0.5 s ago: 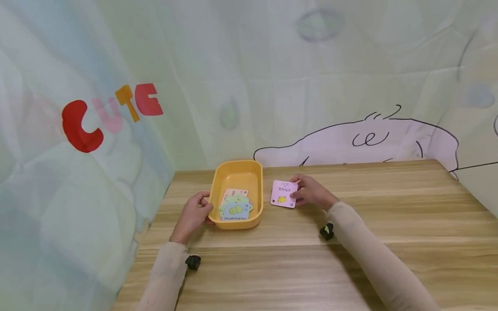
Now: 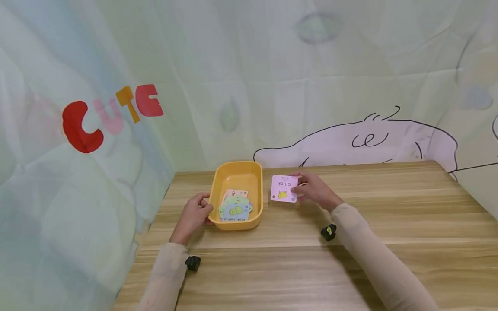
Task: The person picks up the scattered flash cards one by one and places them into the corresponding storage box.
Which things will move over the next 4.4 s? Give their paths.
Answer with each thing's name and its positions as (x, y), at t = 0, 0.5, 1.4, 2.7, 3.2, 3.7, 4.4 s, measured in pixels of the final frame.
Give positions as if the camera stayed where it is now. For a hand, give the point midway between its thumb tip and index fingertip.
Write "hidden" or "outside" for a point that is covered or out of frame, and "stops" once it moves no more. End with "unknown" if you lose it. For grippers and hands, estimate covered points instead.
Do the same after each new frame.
pink chick flash card: (284, 188) (281, 184) (269, 188) (252, 194) (246, 194) (242, 195) (241, 196)
right hand: (280, 184) (278, 179) (265, 182) (249, 188) (243, 188) (239, 189) (238, 189)

